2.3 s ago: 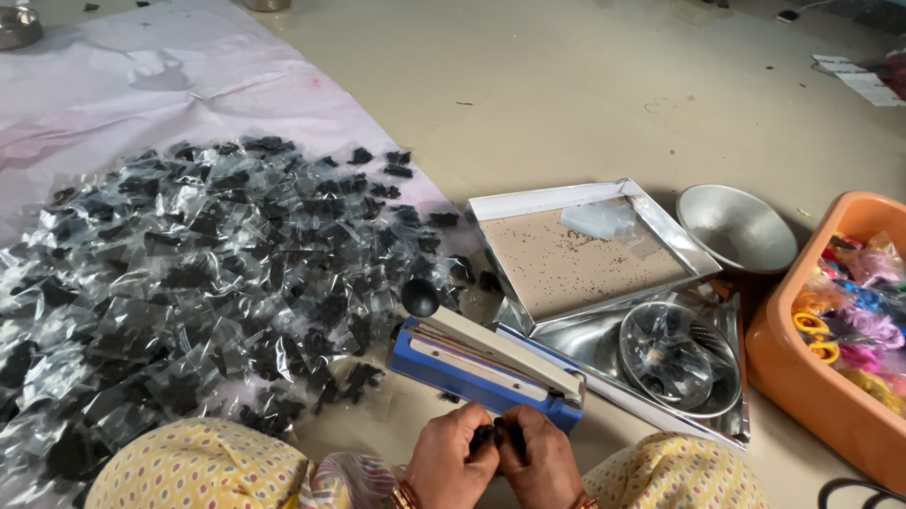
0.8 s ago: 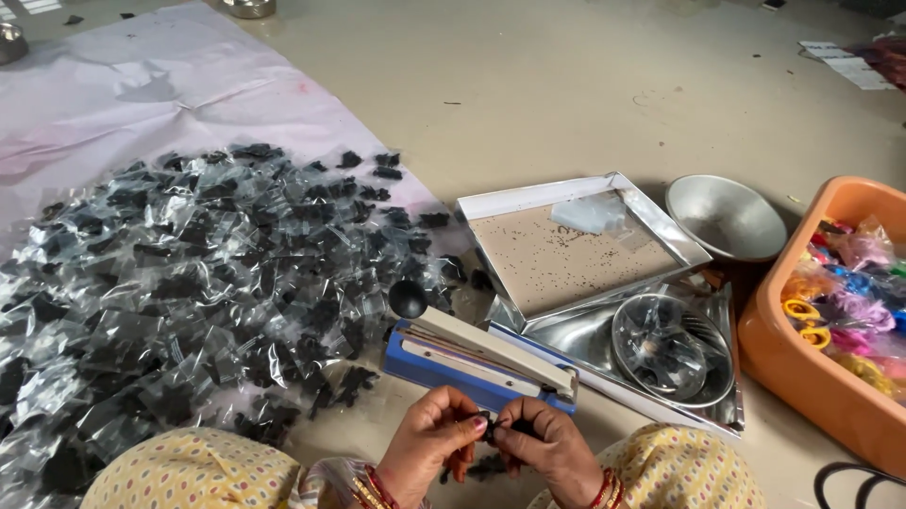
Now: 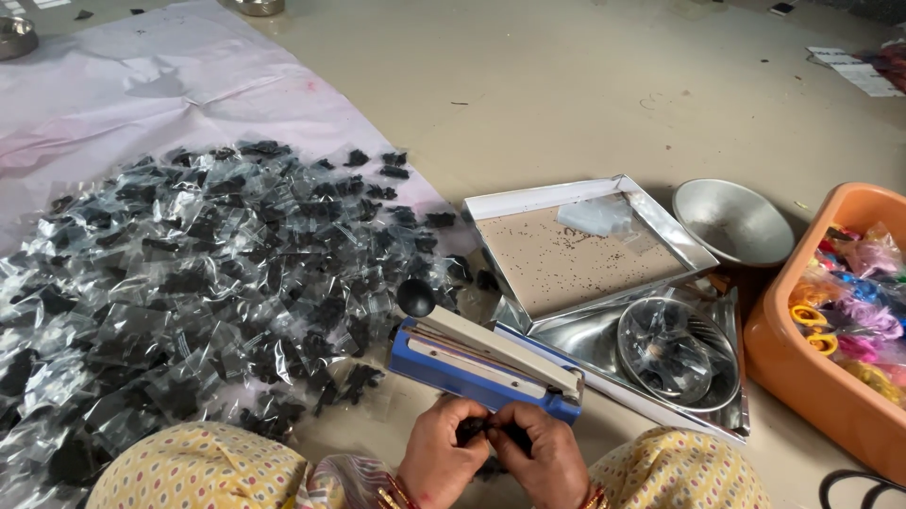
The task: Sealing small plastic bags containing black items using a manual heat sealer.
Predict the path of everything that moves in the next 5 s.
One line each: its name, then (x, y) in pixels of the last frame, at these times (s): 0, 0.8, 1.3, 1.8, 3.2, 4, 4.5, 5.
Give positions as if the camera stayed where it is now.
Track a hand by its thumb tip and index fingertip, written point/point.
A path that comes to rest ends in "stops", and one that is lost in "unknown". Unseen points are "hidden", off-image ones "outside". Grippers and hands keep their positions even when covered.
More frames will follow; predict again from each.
small clear bag of black items: (488, 430) hidden hidden (489, 428) (512, 415) stops
left hand: (483, 436)/(481, 414) (464, 440)/(459, 436) (469, 448)/(463, 436) (470, 433)/(466, 432) (480, 405)/(497, 413) stops
right hand: (494, 435)/(494, 427) (557, 396)/(552, 397) (554, 440)/(556, 446) (514, 443)/(516, 443) (566, 438)/(552, 412) (573, 397)/(552, 402) (584, 409)/(574, 393) (570, 408)/(562, 393)

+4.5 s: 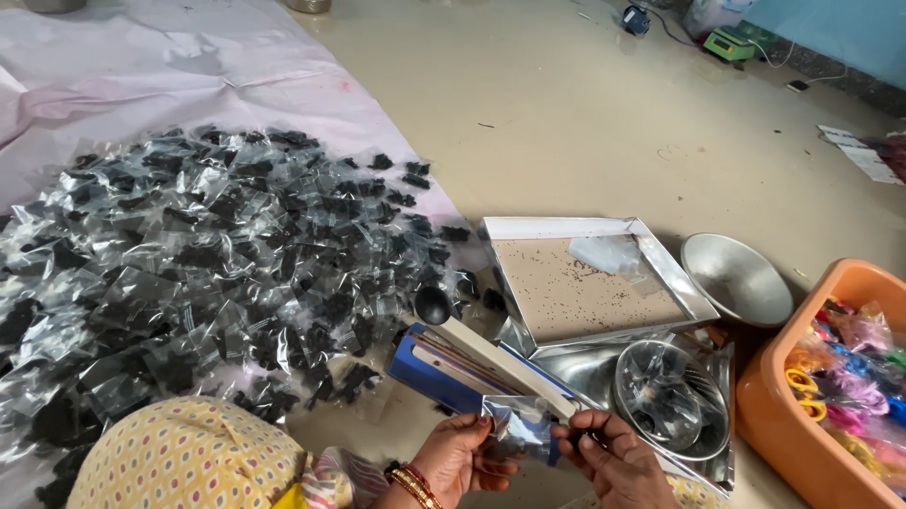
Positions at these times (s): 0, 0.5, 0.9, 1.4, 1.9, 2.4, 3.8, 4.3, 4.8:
small clear bag of black items: (518, 427) (518, 429) (518, 426) (490, 394) (429, 353) (434, 359) (473, 371) (460, 372) (465, 359)
left hand: (484, 415)/(500, 425) (486, 416)/(500, 425) (487, 415)/(499, 424) (459, 385)/(481, 395) (406, 351)/(423, 354) (412, 358)/(426, 359) (449, 370)/(467, 364) (450, 368)/(462, 361) (447, 372)/(455, 364)
right hand: (586, 437)/(578, 420) (572, 434)/(567, 418) (557, 434)/(565, 415) (552, 416)/(550, 390) (418, 487)/(418, 470) (479, 457)/(477, 437) (480, 384)/(497, 355) (484, 386)/(486, 371) (479, 372)/(488, 350)

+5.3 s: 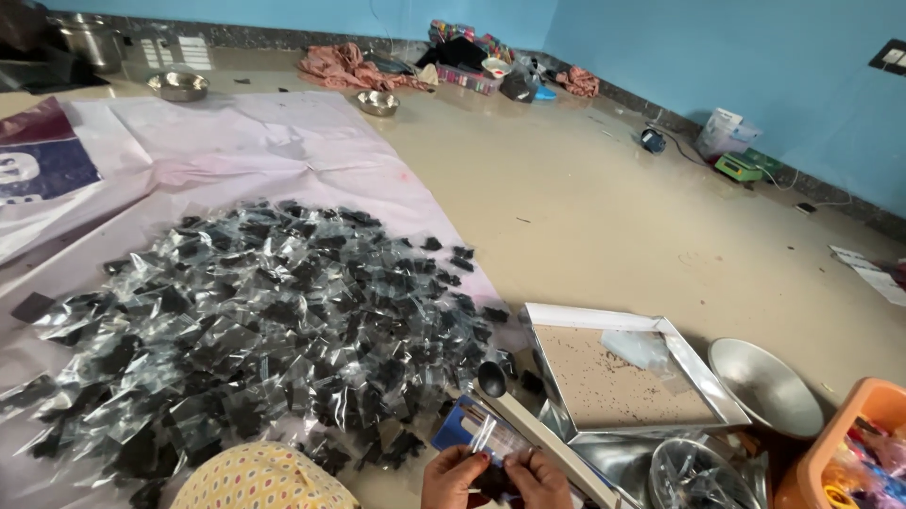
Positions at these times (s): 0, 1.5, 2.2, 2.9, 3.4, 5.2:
blue manual heat sealer: (515, 444) (488, 440) (493, 446) (521, 445) stops
small clear bag of black items: (494, 455) (487, 450) (491, 450) (489, 470) outside hidden
left hand: (484, 454)/(484, 457) (495, 444)/(496, 449) (494, 449)/(494, 453) (490, 480)/(492, 475) outside unknown
right hand: (509, 463)/(508, 462) (445, 357)/(460, 370) (445, 361)/(454, 369) (521, 454)/(506, 462) (536, 506)/outside unknown

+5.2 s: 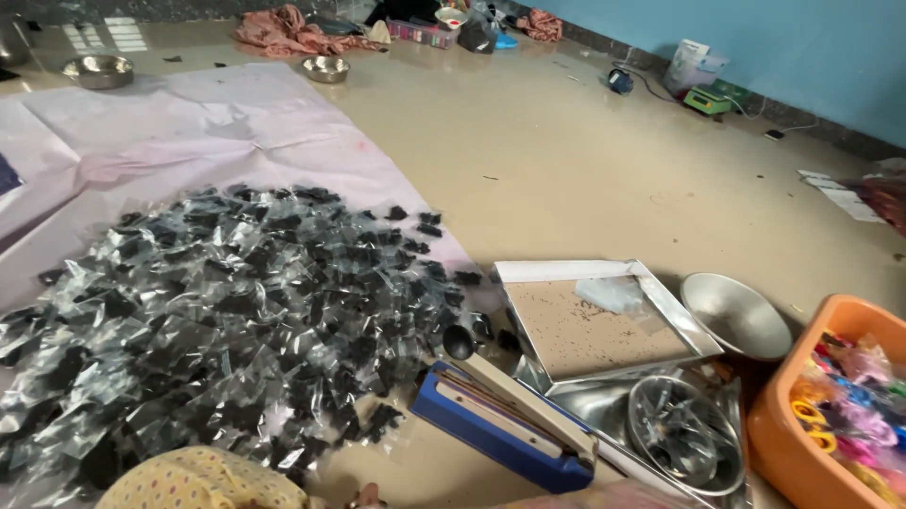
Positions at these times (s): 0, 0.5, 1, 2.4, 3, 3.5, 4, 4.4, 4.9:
small clear bag of black items: hidden hidden hidden (467, 424) (461, 441) (459, 438) (464, 455) (468, 436) (468, 435)

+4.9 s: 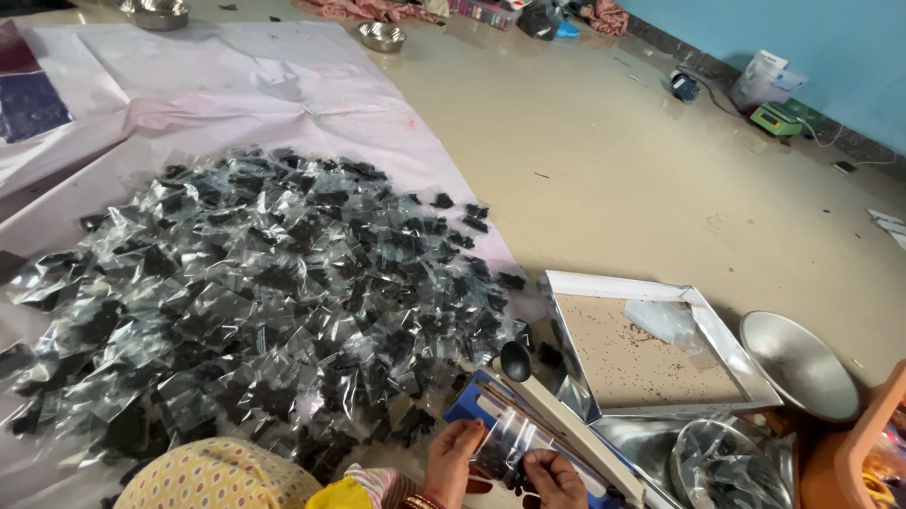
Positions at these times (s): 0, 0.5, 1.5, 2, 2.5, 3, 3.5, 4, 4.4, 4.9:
blue manual heat sealer: (532, 427) (532, 427) (511, 428) (509, 424) (535, 434) stops
small clear bag of black items: (505, 451) (507, 446) (514, 440) (509, 439) (509, 444) (520, 474) hidden hidden hidden hidden
small clear bag of black items: hidden hidden hidden hidden hidden hidden hidden (647, 454) (541, 471) (542, 475)
left hand: (477, 428)/(485, 432) (498, 446)/(501, 452) (508, 433)/(509, 441) (509, 426)/(513, 438) (505, 437)/(508, 443) (509, 473)/(510, 465) (380, 376)/(356, 354) (530, 471)/(524, 479) (525, 445)/(530, 450) (531, 449)/(538, 446)
right hand: (527, 459)/(527, 460) (541, 463)/(545, 459) (473, 338)/(486, 354) (467, 338)/(481, 355) (555, 334)/(550, 329) (531, 472)/(531, 470) (713, 467)/(713, 463) (668, 459)/(670, 449) (569, 484)/(571, 471) (558, 483)/(547, 450)

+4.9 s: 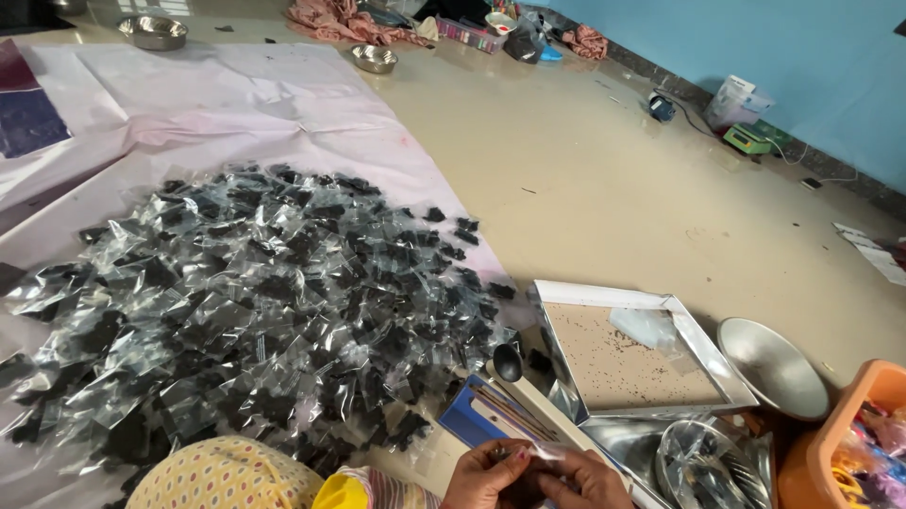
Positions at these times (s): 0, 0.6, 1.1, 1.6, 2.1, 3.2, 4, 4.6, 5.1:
blue manual heat sealer: (524, 431) (524, 431) (524, 431) (524, 431) (502, 431) (502, 433) (532, 441) stops
small clear bag of black items: (529, 474) (519, 475) (501, 461) (508, 460) (514, 448) (504, 451) (514, 462) (440, 406) hidden
left hand: (519, 449)/(525, 446) (518, 474)/(525, 466) (495, 449)/(494, 451) (491, 444)/(495, 451) (505, 432)/(506, 442) (501, 430)/(495, 439) (499, 447)/(492, 450) (426, 385)/(428, 382) (452, 438)/(455, 422)
right hand: (545, 482)/(534, 451) (540, 490)/(519, 470) (521, 465)/(530, 464) (533, 458)/(533, 459) (511, 342)/(501, 342) (462, 355)/(475, 367) (537, 450)/(533, 444) (609, 453)/(606, 447) (693, 452)/(695, 452)

